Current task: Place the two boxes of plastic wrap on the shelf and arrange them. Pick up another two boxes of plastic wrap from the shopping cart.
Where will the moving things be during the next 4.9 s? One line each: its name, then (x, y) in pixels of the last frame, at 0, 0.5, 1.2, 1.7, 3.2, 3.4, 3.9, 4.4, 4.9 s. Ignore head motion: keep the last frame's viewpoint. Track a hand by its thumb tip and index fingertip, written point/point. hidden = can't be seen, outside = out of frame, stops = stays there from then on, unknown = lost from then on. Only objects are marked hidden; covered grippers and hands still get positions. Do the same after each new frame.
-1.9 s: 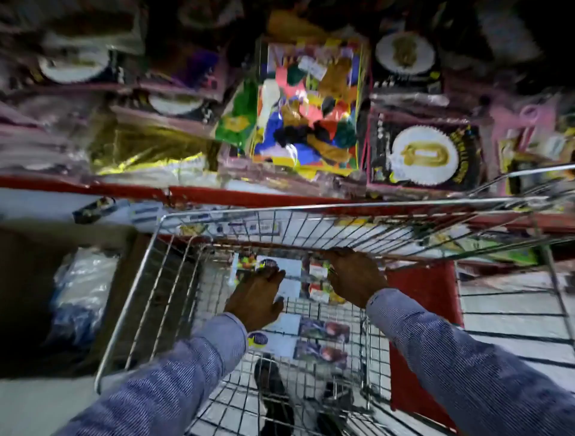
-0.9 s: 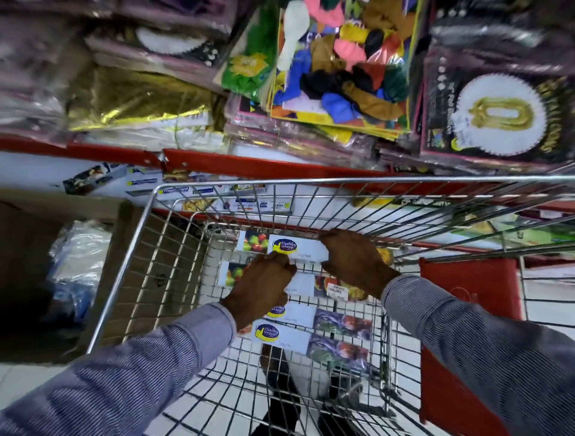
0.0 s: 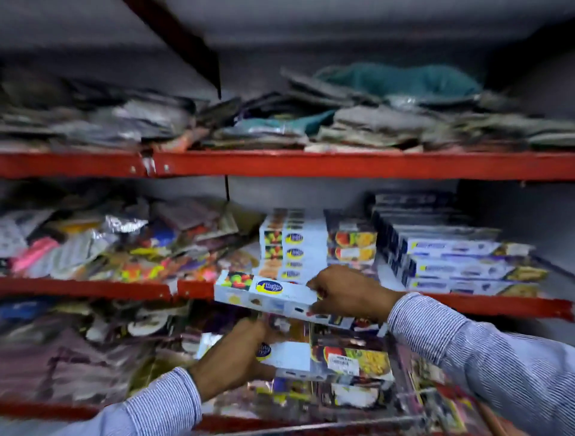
plastic wrap box with fruit pictures: (301, 303) (318, 248) (317, 244) (317, 239) stops
plastic wrap box with fruit pictures: (296, 358) (307, 289) (308, 282) (312, 265) (318, 258) (319, 258) (320, 260) (318, 266) (318, 266)
left hand: (285, 376)/(286, 348) (296, 301)/(297, 275) (296, 292)/(299, 266) (307, 272)/(309, 252) (304, 264)/(302, 247) (307, 263)/(304, 247) (307, 268)/(302, 246) outside/(278, 396) outside
right hand: (307, 311)/(322, 303) (332, 256)/(339, 248) (325, 260)/(333, 255) (330, 255)/(329, 251) (338, 265)/(333, 247) (340, 265)/(333, 247) (338, 270)/(335, 248) outside/(320, 402) outside

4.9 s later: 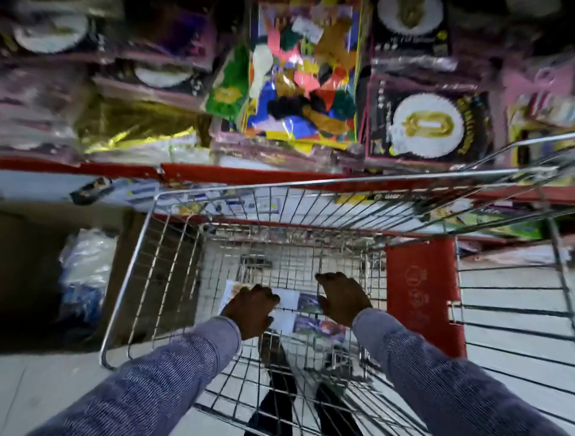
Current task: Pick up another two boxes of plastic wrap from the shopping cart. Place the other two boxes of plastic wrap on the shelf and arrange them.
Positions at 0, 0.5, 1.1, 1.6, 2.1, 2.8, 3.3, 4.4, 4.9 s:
plastic wrap box with purple end: (287, 299) (286, 298) (308, 263) outside hidden hidden hidden hidden hidden
plastic wrap box with purple end: (283, 321) (280, 319) (292, 314) (344, 214) hidden hidden hidden hidden hidden
left hand: (272, 315)/(276, 295) (266, 321)/(275, 306) (275, 316)/(283, 302) (282, 233)/(306, 169) unknown
right hand: (319, 295)/(318, 272) (302, 309)/(298, 293) (327, 283)/(326, 260) (437, 50)/outside unknown

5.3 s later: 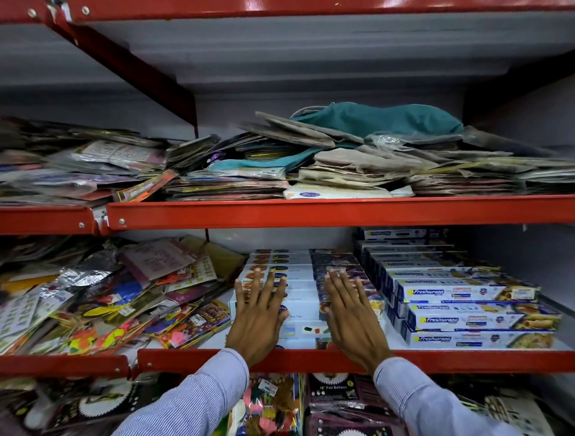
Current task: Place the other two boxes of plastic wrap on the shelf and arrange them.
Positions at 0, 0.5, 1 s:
left hand: (286, 311)/(281, 282) (294, 343)/(271, 297) (295, 341)/(270, 294)
right hand: (327, 305)/(330, 276) (319, 327)/(338, 292) (319, 328)/(339, 292)

